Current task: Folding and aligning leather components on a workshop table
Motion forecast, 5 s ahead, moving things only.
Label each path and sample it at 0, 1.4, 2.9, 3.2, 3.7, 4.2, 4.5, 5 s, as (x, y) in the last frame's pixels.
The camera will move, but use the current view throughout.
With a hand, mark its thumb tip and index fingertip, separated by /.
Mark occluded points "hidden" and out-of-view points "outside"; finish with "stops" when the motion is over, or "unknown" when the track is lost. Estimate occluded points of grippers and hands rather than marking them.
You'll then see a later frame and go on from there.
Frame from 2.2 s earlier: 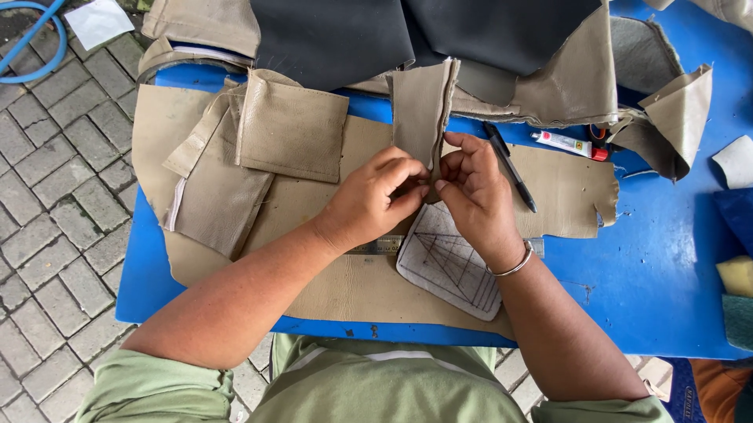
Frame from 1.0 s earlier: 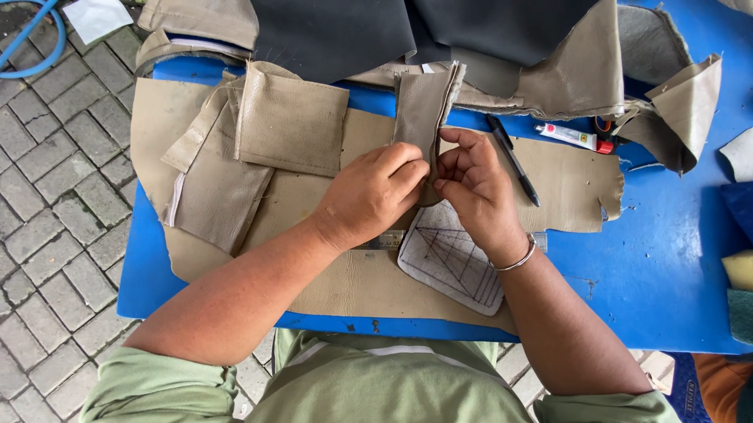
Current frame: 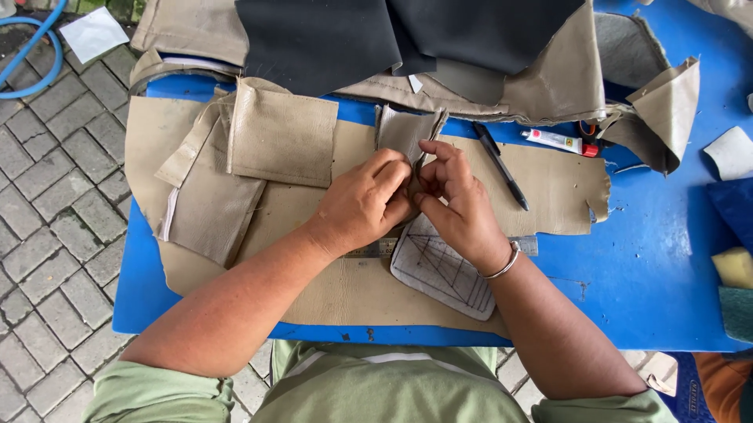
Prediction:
folded beige leather piece: (412, 148) (412, 152) (433, 137) (426, 144) (423, 142) (402, 134) stops
left hand: (405, 195)/(408, 181) (404, 186)/(400, 180) (415, 185)/(402, 181) (409, 177)/(403, 181) (407, 181)/(411, 177) (409, 177)/(403, 171) (411, 178)/(404, 170) (413, 185)/(408, 176)
right hand: (421, 198)/(424, 144) (429, 197)/(419, 149) (428, 180)/(438, 147) (432, 177)/(446, 155) (426, 179)/(427, 177) (424, 172)/(426, 161) (433, 173)/(438, 152) (425, 172)/(422, 144)

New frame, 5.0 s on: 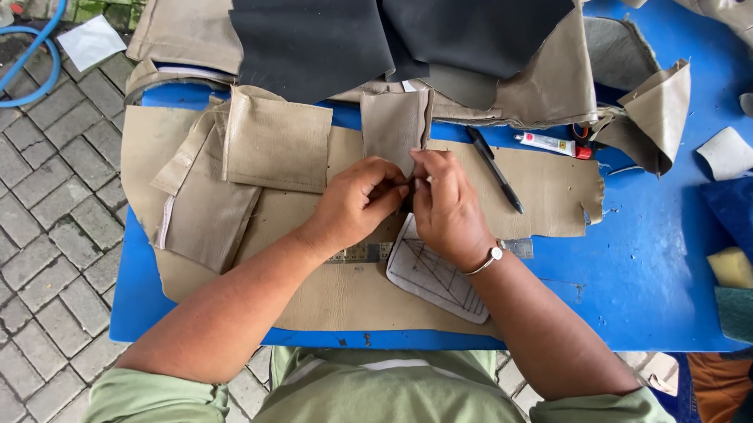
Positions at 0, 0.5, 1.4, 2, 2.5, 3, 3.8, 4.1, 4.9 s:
right hand: (419, 178)/(415, 150) (417, 185)/(415, 149) (423, 184)/(432, 141) (434, 185)/(441, 138) (416, 183)/(415, 145) (417, 191)/(424, 148) (416, 190)/(417, 146) (420, 188)/(418, 149) (425, 193)/(444, 139)

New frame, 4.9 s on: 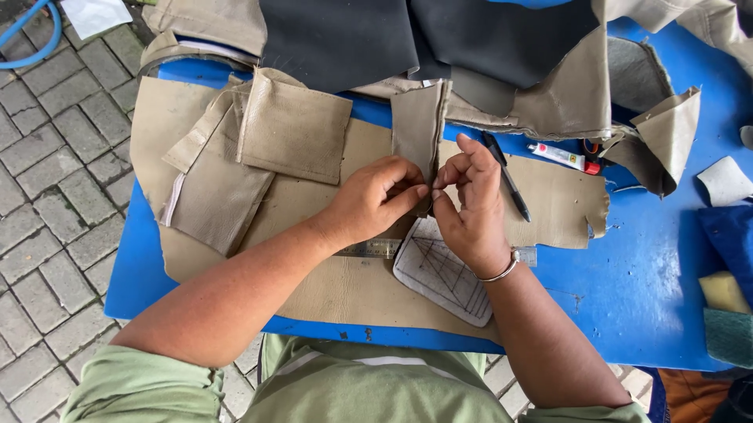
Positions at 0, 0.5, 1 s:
right hand: (439, 192)/(466, 139) (439, 191)/(463, 137) (429, 199)/(443, 159)

